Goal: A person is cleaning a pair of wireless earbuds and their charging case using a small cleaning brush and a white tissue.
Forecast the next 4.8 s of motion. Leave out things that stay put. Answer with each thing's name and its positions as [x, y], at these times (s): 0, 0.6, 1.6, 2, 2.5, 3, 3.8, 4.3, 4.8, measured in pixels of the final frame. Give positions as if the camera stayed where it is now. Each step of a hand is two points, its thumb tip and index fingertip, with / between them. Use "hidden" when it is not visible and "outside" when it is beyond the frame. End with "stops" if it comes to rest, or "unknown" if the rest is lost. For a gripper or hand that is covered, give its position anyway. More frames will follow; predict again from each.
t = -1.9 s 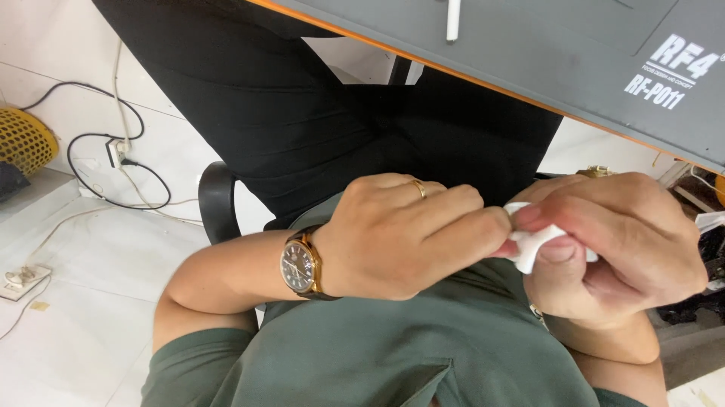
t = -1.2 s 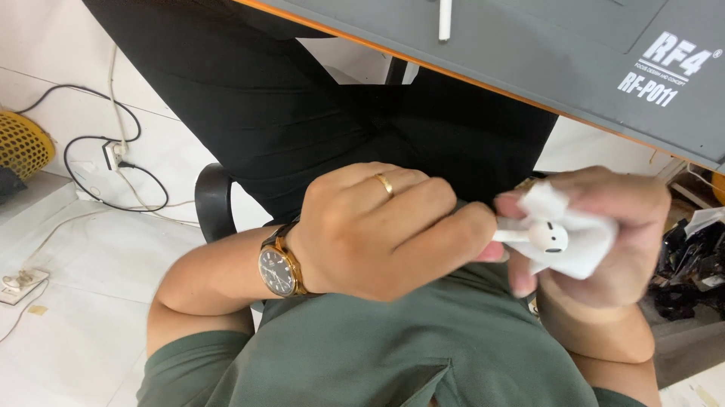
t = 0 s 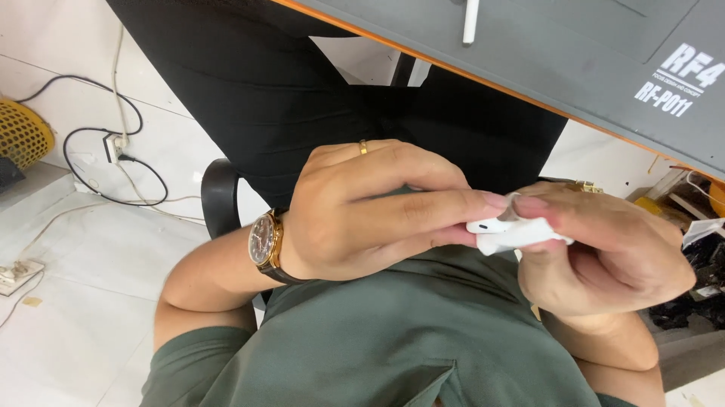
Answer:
white wireless earbud: [494, 226] [459, 235] [516, 211] [523, 215] outside outside stops
white tissue: [523, 236] [583, 240] [556, 209] [550, 211] [688, 132] outside [484, 211] [674, 127] [644, 223]
white earbud charging case: hidden hidden hidden hidden hidden hidden [565, 172] [551, 251] [560, 210]
left hand: [482, 223]/[494, 203] [466, 225]/[467, 198] [493, 233]/[501, 211] [509, 235]/[494, 204] outside/[530, 9] unknown
right hand: [533, 228]/[532, 202] [566, 209]/[576, 214] [566, 208]/[558, 181] [536, 207]/[543, 188] [712, 137]/[661, 84] outside [512, 195]/[540, 225] [707, 136]/[712, 131] [655, 269]/[626, 217]

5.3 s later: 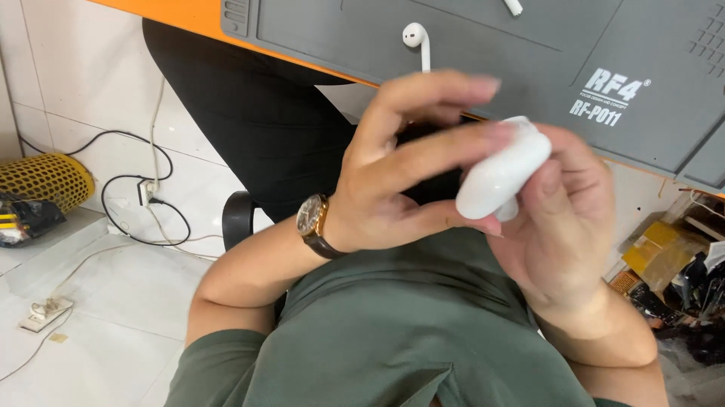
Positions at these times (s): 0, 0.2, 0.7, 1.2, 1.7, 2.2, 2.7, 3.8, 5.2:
white tissue: [509, 207] [477, 227] [570, 204] [547, 148] [576, 174] [532, 167] [571, 168] hidden hidden
white earbud charging case: [503, 172] [460, 171] [490, 182] [488, 191] [503, 186] [500, 216] [531, 223] [521, 193] [560, 180]
left hand: [499, 216]/[494, 137] [454, 219]/[487, 118] [472, 219]/[482, 116] [465, 220]/[464, 164] [471, 207]/[481, 157] [468, 235]/[491, 182] [503, 243]/[516, 195] [503, 220]/[508, 117] [548, 200]/[561, 178]
right hand: [552, 174]/[521, 137] [507, 193]/[495, 193] [504, 193]/[512, 161] [554, 180]/[580, 147] [541, 176]/[598, 123] [552, 202]/[528, 194] [609, 196]/[593, 181] unknown

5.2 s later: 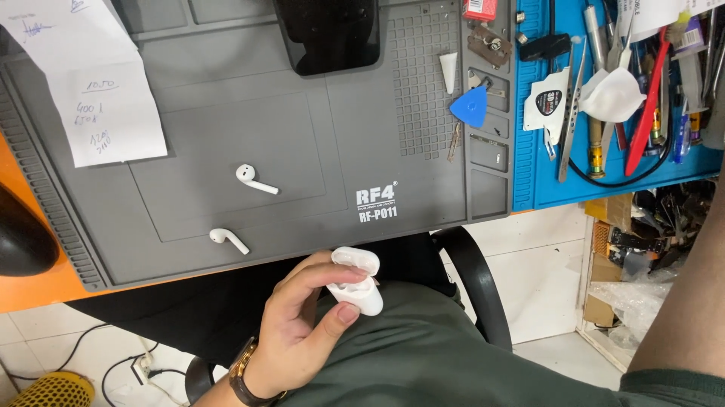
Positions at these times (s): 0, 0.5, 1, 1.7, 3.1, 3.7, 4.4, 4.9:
white tissue: hidden hidden hidden [406, 239] [439, 235] [397, 261] [461, 233] [394, 264]
white earbud charging case: [357, 283] [350, 249] [355, 229] [354, 227] [352, 227] [347, 221] [351, 229] [345, 227]
left hand: [352, 304]/[358, 279] [350, 260]/[339, 239] [339, 242]/[344, 220] [349, 230]/[353, 219] [353, 221]/[349, 212] [338, 221]/[344, 207] [352, 227]/[352, 220] [331, 226]/[352, 219]

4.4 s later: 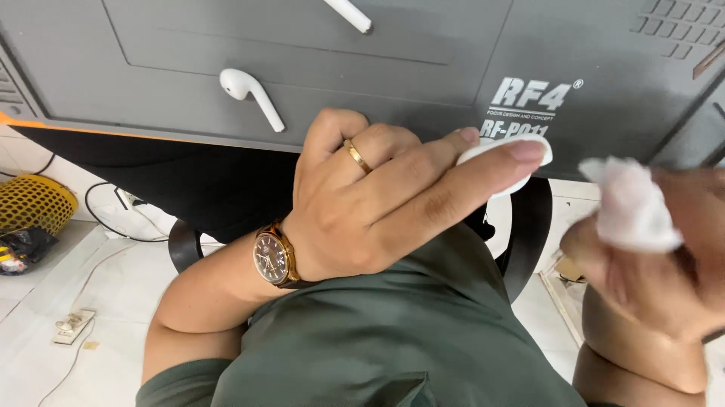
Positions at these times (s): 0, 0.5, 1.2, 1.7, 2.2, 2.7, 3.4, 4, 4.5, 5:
white tissue: [631, 207] [517, 220] [516, 217] [510, 209] [499, 220] [534, 204] [493, 217] [496, 224] [501, 223] [539, 226]
white earbud charging case: [507, 162] [506, 158] [508, 156] [500, 157] [507, 160] [504, 154] [496, 153] [479, 155] [492, 163] [518, 172]
left hand: [502, 157]/[526, 149] [477, 147]/[528, 149] [461, 134]/[522, 148] [459, 131]/[520, 140] [472, 129]/[523, 133] [451, 126]/[526, 127] [455, 126]/[526, 127] [454, 131]/[505, 128] [464, 146]/[511, 128] [453, 140]/[523, 138]
right hand: [614, 188]/[599, 181] [543, 197]/[523, 218] [521, 207]/[511, 217] [514, 201]/[499, 215] [534, 198]/[508, 211] [565, 193]/[540, 206] [566, 191]/[538, 194] [528, 203]/[533, 172] [535, 238]/[498, 171] [524, 289]/[521, 249]

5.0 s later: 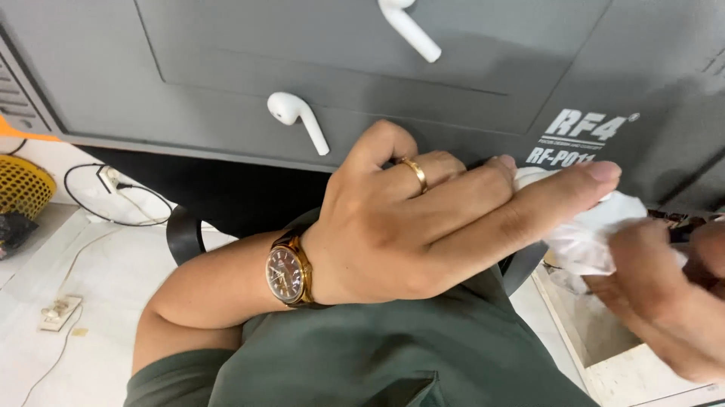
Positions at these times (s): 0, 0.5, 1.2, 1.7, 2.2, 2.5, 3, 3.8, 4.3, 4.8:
white tissue: [582, 245] [533, 242] [548, 236] [524, 288] [625, 268] [591, 232] [548, 238] [616, 225] [615, 225] [583, 259]
white earbud charging case: [585, 201] [549, 186] [564, 190] [570, 241] [560, 217] [560, 206] [568, 201] [563, 200] stops
left hand: [511, 163]/[591, 165] [515, 164]/[581, 161] [532, 157]/[592, 162] [553, 229]/[612, 228] [517, 172]/[591, 181] [545, 169]/[590, 169] [548, 171]/[594, 164] [559, 195]/[614, 190] [577, 206]/[621, 201] [568, 193]/[602, 203]
right hand: [565, 308]/[564, 269] [604, 255]/[614, 228] [615, 231]/[609, 241] [566, 326]/[550, 303] [631, 243]/[596, 260] [635, 217]/[568, 216] [574, 203]/[560, 224] [586, 192]/[598, 209] [596, 191]/[600, 209] [574, 246]/[560, 248]

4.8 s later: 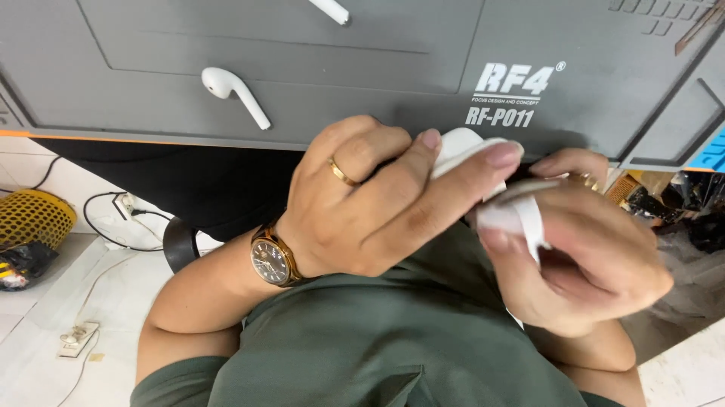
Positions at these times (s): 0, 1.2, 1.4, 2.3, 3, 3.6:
white tissue: [514, 219] [493, 212] [608, 233] [479, 218] [490, 215] [530, 184]
left hand: [482, 151]/[497, 151] [457, 132]/[501, 129] [444, 121]/[497, 127] [454, 128]/[493, 114] [423, 129]/[497, 126] [430, 123]/[486, 120]
right hand: [503, 207]/[494, 212] [543, 137]/[517, 194] [540, 172]/[516, 201] [472, 189]/[466, 207] [481, 196]/[481, 204] [543, 188]/[520, 196]

